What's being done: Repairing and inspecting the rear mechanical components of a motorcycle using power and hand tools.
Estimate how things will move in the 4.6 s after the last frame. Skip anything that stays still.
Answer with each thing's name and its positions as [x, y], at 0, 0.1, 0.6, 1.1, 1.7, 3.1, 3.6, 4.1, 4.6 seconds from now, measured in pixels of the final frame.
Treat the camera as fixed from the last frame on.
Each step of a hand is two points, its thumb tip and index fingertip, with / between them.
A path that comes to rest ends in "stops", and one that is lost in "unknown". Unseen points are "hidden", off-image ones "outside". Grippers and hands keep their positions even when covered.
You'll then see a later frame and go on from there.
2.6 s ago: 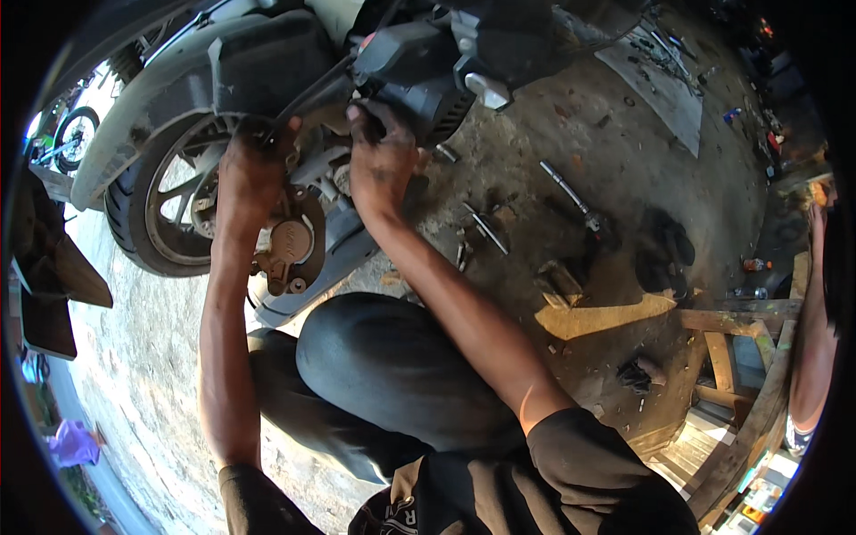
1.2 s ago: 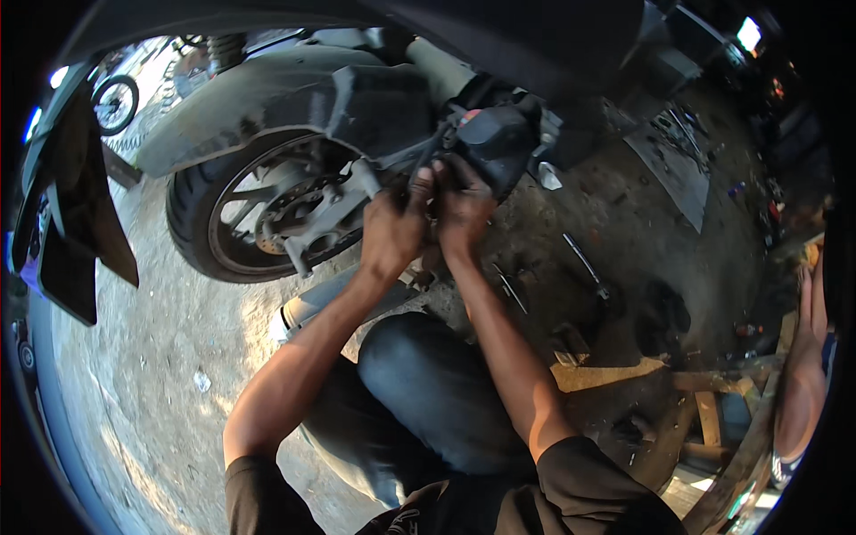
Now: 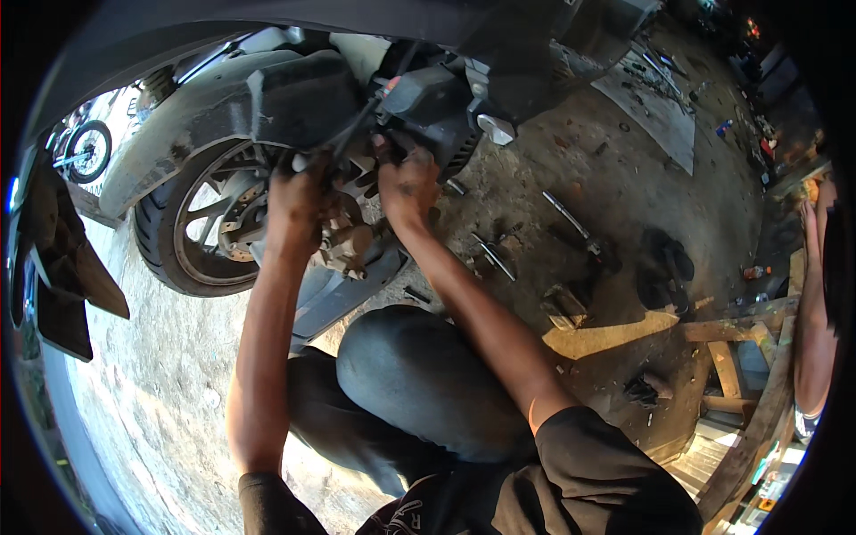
left hand: [328, 151]/[326, 147] [323, 145]/[324, 155] [347, 126]/[353, 133] [326, 129]/[333, 128] [335, 145]/[331, 142] [330, 141]/[334, 152] [328, 142]/[326, 139] [338, 137]/[339, 138] [351, 146]/[340, 140]
right hand: [379, 138]/[389, 134] [379, 149]/[385, 146] [396, 211]/[379, 196] [355, 204]/[367, 184] [341, 189]/[350, 149] [352, 177]/[349, 142] [347, 186]/[354, 147] [367, 170]/[367, 159] [384, 154]/[384, 143]

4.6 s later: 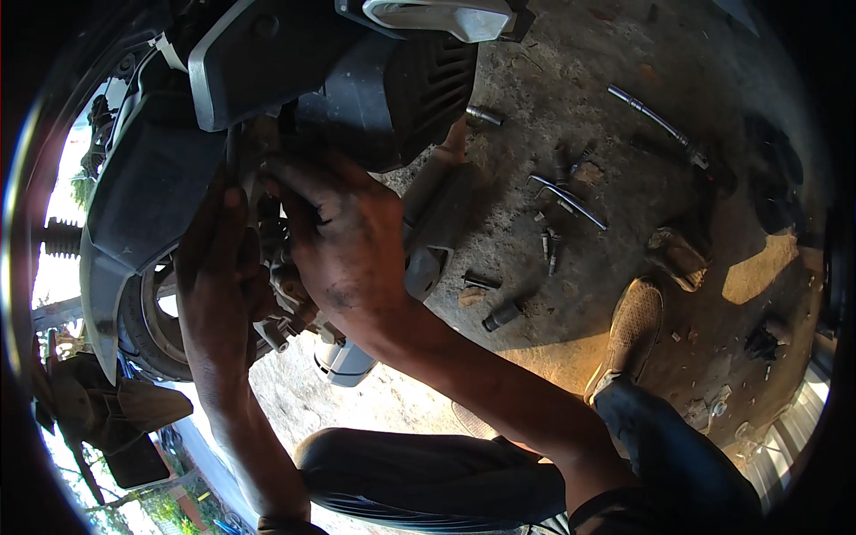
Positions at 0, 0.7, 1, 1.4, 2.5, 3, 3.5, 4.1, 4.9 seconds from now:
left hand: [229, 199]/[237, 181] [233, 197]/[239, 176] [238, 199]/[240, 177] [238, 199]/[250, 175] [246, 182]/[269, 162] [243, 181]/[263, 152] [249, 170]/[266, 142] [241, 174]/[259, 143] [236, 170]/[251, 136]
right hand: [285, 175]/[272, 161] [296, 186]/[273, 139] [279, 157]/[269, 135] [289, 156]/[279, 135] [258, 160]/[276, 147] [269, 154]/[278, 132] [274, 143]/[290, 128] [267, 149]/[291, 122] [265, 152]/[285, 138]

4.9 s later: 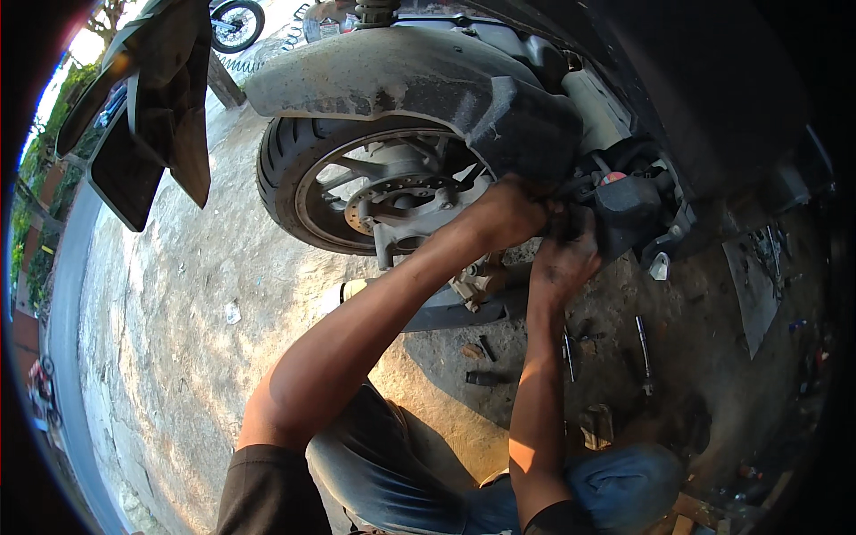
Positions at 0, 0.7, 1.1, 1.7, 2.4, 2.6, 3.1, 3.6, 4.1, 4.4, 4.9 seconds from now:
left hand: [563, 202]/[560, 187] [562, 201]/[557, 196] [564, 202]/[559, 195] [546, 203]/[547, 193] [545, 202]/[543, 192] [539, 202]/[539, 190] [544, 201]/[542, 188] [543, 204]/[546, 200] [545, 204]/[546, 198] [546, 205]/[542, 200] [554, 202]/[557, 186]
right hand: [565, 207]/[567, 209] [572, 201]/[566, 204] [564, 204]/[560, 207] [547, 206]/[550, 211] [561, 197]/[550, 209] [557, 204]/[553, 214] [563, 199]/[551, 210] [566, 199]/[557, 212] [562, 195]/[556, 208] [565, 200]/[554, 208] [557, 200]/[550, 206]

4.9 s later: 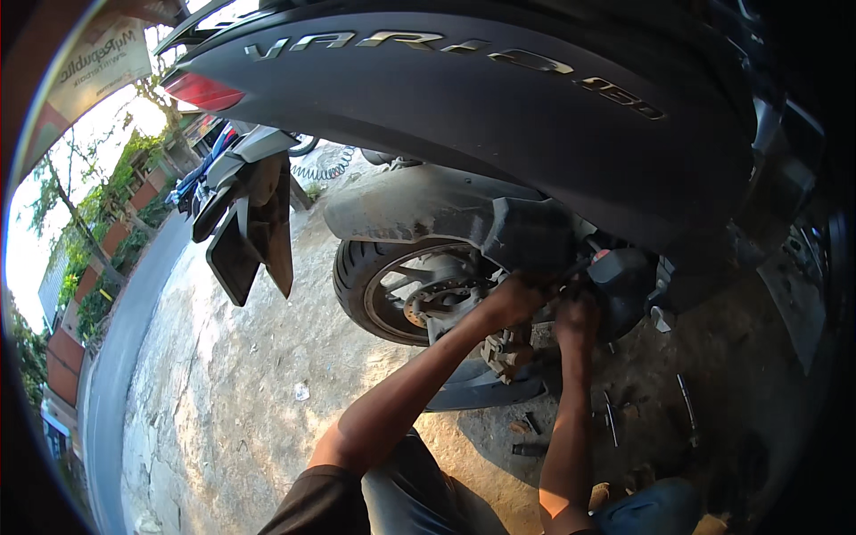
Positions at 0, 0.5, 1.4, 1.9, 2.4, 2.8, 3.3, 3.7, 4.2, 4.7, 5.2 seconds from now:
dark-handled screwdriver: [622, 401] [622, 401] [622, 401] [622, 401] [622, 401] [622, 401] [619, 403] [624, 362] [575, 311] [580, 318] [566, 305]
left hand: [559, 285]/[565, 271] [561, 289]/[562, 279] [550, 296]/[559, 281] [552, 286]/[555, 278] [554, 289]/[556, 276] [548, 283]/[542, 272] [543, 284]/[538, 278] [548, 286]/[548, 276] stops
right hand: [570, 283]/[568, 289] [567, 286]/[571, 285] [556, 284]/[559, 289] [569, 273]/[564, 286] [606, 423]/[605, 419] [621, 416]/[624, 412] [599, 406]/[607, 388] [646, 371]/[649, 365] [616, 312]/[609, 316] [604, 321]/[605, 325] [590, 319]/[595, 316]

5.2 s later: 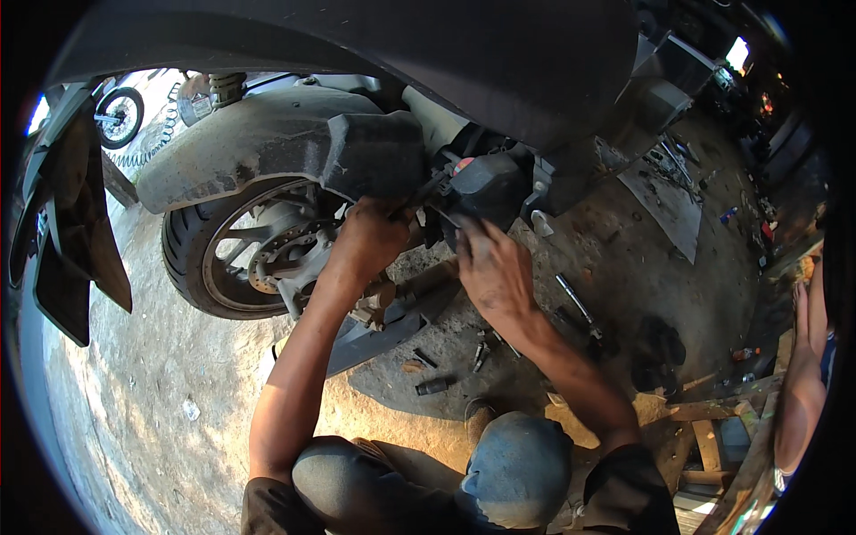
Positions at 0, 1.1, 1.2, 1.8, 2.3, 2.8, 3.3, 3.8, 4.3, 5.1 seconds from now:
dark-handled screwdriver: [452, 221] [455, 206] [452, 207] [444, 220] [437, 220] [427, 222] [429, 219] [428, 224] [429, 227] [448, 227]
right hand: [463, 237]/[467, 233] [442, 227]/[444, 224] [440, 229]/[447, 223] [442, 215]/[442, 219] [439, 220]/[438, 210] [441, 230]/[446, 219] [442, 222]/[450, 214] [452, 235]/[453, 225] [438, 234]/[450, 214] [448, 219]/[444, 219]

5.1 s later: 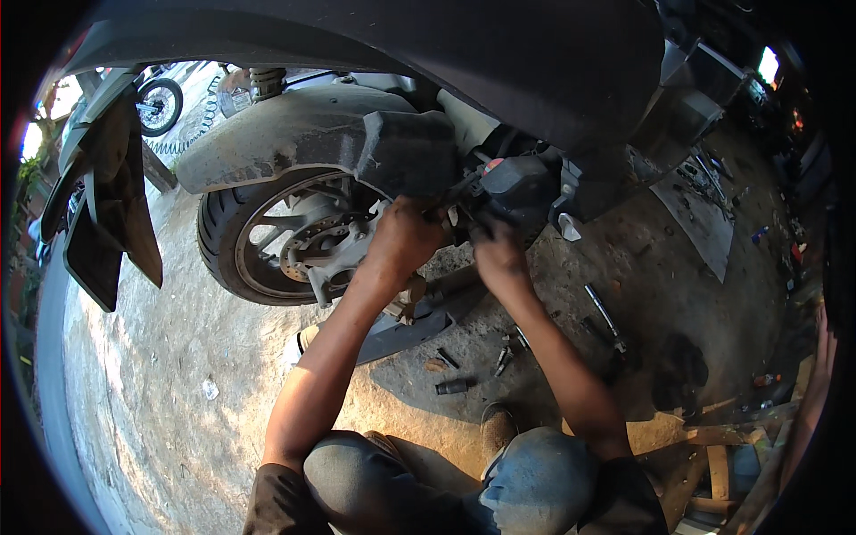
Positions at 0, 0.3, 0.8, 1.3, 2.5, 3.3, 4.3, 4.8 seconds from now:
right hand: [478, 218]/[475, 219] [486, 220]/[478, 220] [473, 222]/[472, 227] [475, 226]/[466, 229] [472, 238]/[480, 214] [475, 223]/[474, 223] stops

